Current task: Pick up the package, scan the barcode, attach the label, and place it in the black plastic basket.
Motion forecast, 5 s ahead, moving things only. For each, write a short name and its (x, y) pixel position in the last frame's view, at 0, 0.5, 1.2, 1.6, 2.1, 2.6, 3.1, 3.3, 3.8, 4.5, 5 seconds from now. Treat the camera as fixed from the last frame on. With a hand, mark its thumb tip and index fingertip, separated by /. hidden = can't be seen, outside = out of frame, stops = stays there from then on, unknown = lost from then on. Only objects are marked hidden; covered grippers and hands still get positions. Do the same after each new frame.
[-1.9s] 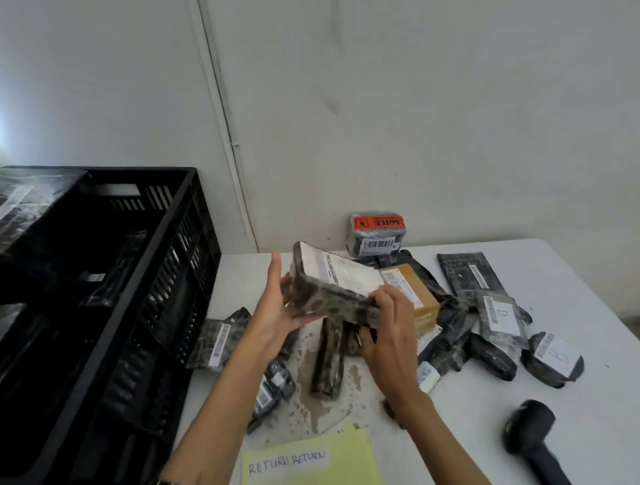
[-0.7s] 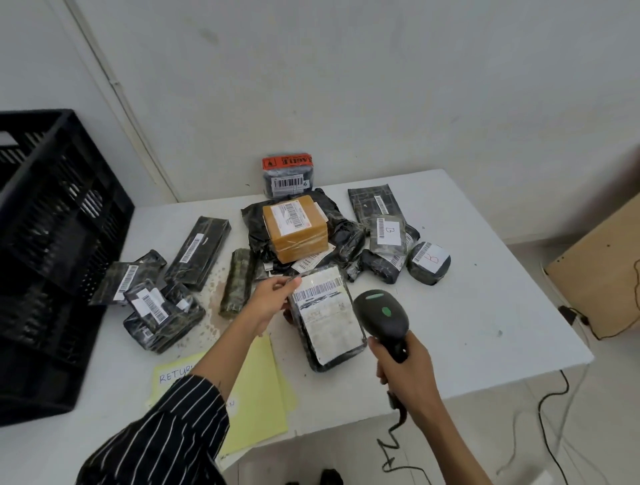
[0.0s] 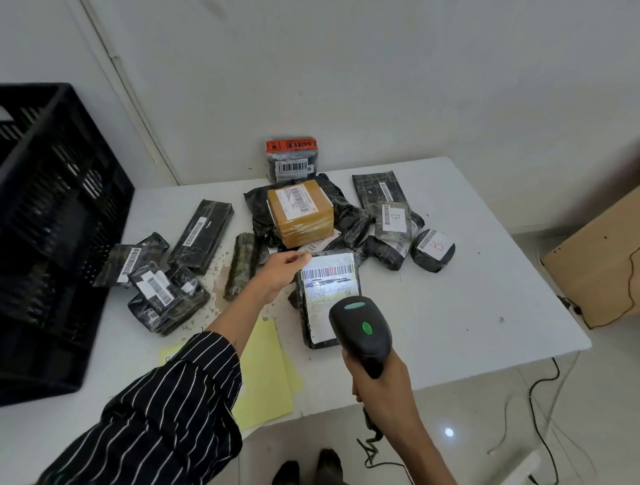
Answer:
black rounded package with large white shipping label: (329, 298) (345, 317) (354, 332) stops
black handheld barcode scanner: (363, 337) (389, 325) (413, 315) stops
white RETURN sticker: hidden hidden (225, 389) (225, 389) (225, 389) (225, 390) (254, 373) (329, 345) (359, 344) (352, 347) (352, 346)
left hand: (310, 256)/(312, 257) (322, 272)/(323, 276) (278, 318)/(283, 309) (233, 422)/(239, 350) (232, 421)/(232, 352) (216, 423)/(221, 350) (220, 405)/(223, 340) (262, 364)/(261, 349) (347, 344)/(340, 351) (343, 339)/(323, 343) (347, 352)/(330, 346)
right hand: (343, 353)/(354, 365) (374, 339)/(390, 330) (392, 325)/(408, 310) (251, 387)/(249, 375) (240, 382)/(244, 369) (248, 377)/(243, 380) (275, 369)/(274, 372) (347, 344)/(349, 345) (371, 330)/(374, 330) (356, 334)/(378, 324) (363, 351)/(370, 325)

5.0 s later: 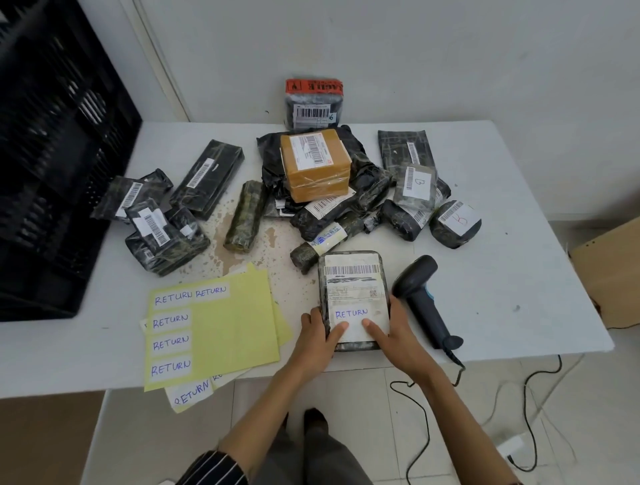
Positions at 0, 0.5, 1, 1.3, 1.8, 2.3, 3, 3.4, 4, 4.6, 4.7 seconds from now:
black rounded package with large white shipping label: (354, 299) (350, 296) (220, 187) outside outside (27, 76) outside stops
long flat black package with barcode: (207, 179) (207, 179) (207, 179) (207, 179) (207, 179) (207, 179) (207, 179) (208, 176) (217, 151) (300, 212) (313, 236)
white RETURN sticker: (351, 313) (346, 310) (220, 211) (1, 95) outside (35, 90) (22, 86) (22, 86) (22, 86) hidden hidden
left hand: (344, 318)/(328, 310) (322, 297)/(319, 317) (191, 209)/(180, 194) outside outside (7, 82)/outside (74, 6)/(84, 18) (175, 176)/(173, 176) (197, 164)/(192, 158) (250, 209)/(248, 201) (264, 236)/(269, 229)
right hand: (361, 319)/(372, 294) (373, 297)/(371, 301) (267, 194)/(271, 185) (71, 81)/(87, 78) outside outside (164, 144)/(160, 143) (205, 190)/(212, 199) (212, 173)/(226, 166) (343, 206)/(347, 205) (358, 225)/(356, 226)

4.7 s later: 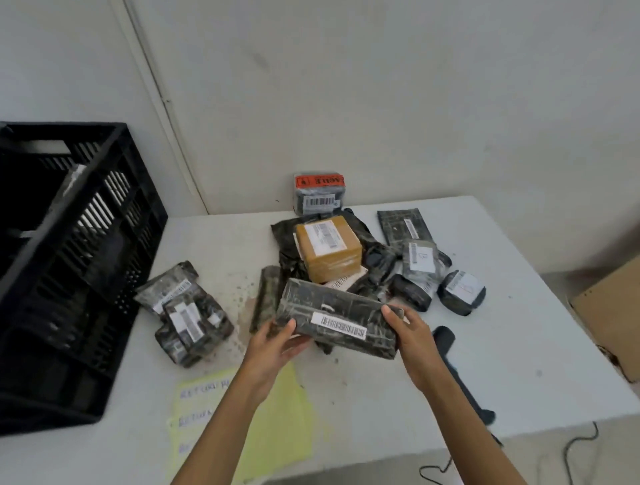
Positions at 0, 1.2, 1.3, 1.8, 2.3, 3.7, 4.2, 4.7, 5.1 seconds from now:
long flat black package with barcode: (338, 318) (360, 362) (359, 362) (360, 363) (362, 366) (352, 382) stops
black handheld barcode scanner: (449, 358) (405, 429) (403, 431) (401, 434) (421, 410) (450, 368) stops
left hand: (293, 323)/(295, 314) (326, 391)/(323, 384) (326, 391)/(321, 385) (326, 392)/(320, 384) (327, 393)/(326, 387) (263, 466)/(232, 415) (264, 470)/(248, 426) stops
right hand: (381, 307)/(377, 306) (388, 444)/(398, 452) (386, 448)/(397, 460) (384, 452)/(390, 456) (402, 424)/(421, 418) (251, 387)/(252, 377) (252, 382)/(254, 376) (257, 378)/(254, 380) (255, 377)/(256, 368)

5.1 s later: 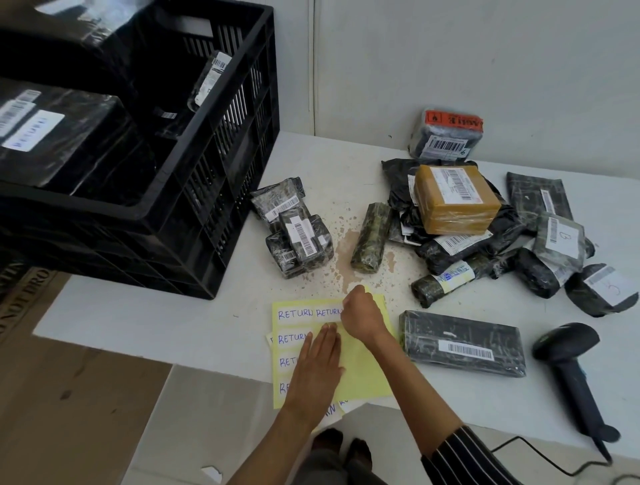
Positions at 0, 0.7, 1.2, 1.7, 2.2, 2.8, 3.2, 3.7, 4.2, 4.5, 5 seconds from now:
long flat black package with barcode: (463, 343) (463, 343) (461, 343) (469, 342) (465, 342) (461, 341) (463, 346) (421, 285) (220, 90) (171, 51) (173, 59)
white RETURN sticker: (330, 312) (464, 331) (462, 331) (462, 331) (464, 331) (462, 330) (464, 334) (418, 268) (212, 46) (169, 26) hidden
left hand: (338, 388)/(331, 346) (388, 361)/(393, 325) (419, 382)/(434, 332) (421, 375)/(425, 322) (450, 360)/(438, 317) (439, 312)/(426, 322) (448, 369)/(430, 305) (388, 323)/(367, 239) (121, 101)/(84, 12) (87, 61)/(72, 18) (80, 55)/(91, 25)
right hand: (349, 306)/(349, 298) (486, 325)/(486, 334) (479, 325)/(479, 328) (448, 344)/(455, 323) (479, 341)/(487, 329) (491, 323)/(483, 328) (477, 373)/(487, 322) (478, 271)/(483, 235) (266, 95)/(263, 102) (169, 64)/(184, 59) (157, 79)/(174, 81)

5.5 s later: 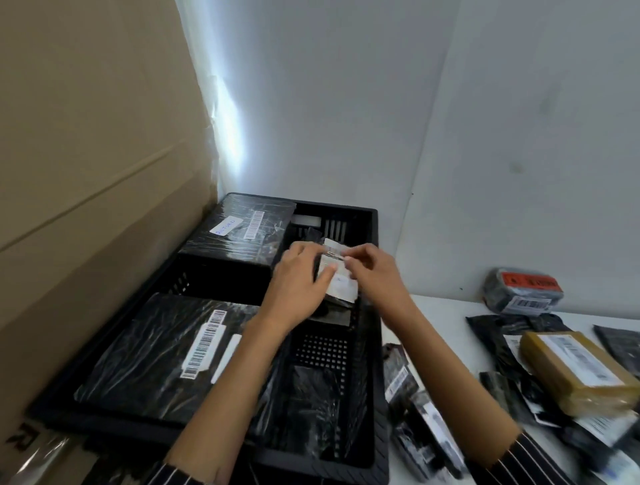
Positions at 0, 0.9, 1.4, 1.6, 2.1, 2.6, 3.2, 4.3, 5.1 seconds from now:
small black wrapped box with barcode: hidden (460, 415) outside outside outside outside outside outside outside
left hand: (334, 261)/(329, 246) (447, 391)/(416, 387) outside outside outside outside outside outside outside
right hand: (346, 258)/(342, 256) (455, 431)/(467, 424) outside outside outside outside outside outside outside

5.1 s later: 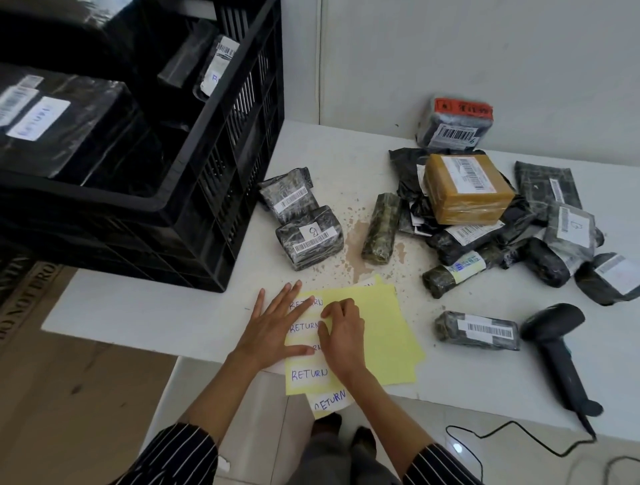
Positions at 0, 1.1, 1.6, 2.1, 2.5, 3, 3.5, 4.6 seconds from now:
small black wrapped box with barcode: (477, 331) (477, 331) (479, 332) (468, 330) (470, 331) (472, 330) (480, 323) (190, 24)
white RETURN sticker: (305, 327) (433, 327) (482, 328) (475, 328) (479, 329) (475, 328) (482, 318) outside
left hand: (316, 350)/(312, 292) (354, 320)/(353, 290) (463, 346)/(470, 303) (447, 341)/(462, 308) (447, 336)/(450, 293) (453, 343)/(453, 312) (478, 328)/(472, 287) outside
right hand: (324, 326)/(324, 317) (452, 325)/(455, 328) (504, 323)/(501, 331) (490, 330)/(492, 316) (459, 341)/(453, 322) (492, 328)/(502, 319) (493, 314)/(512, 317) (240, 84)/(244, 76)

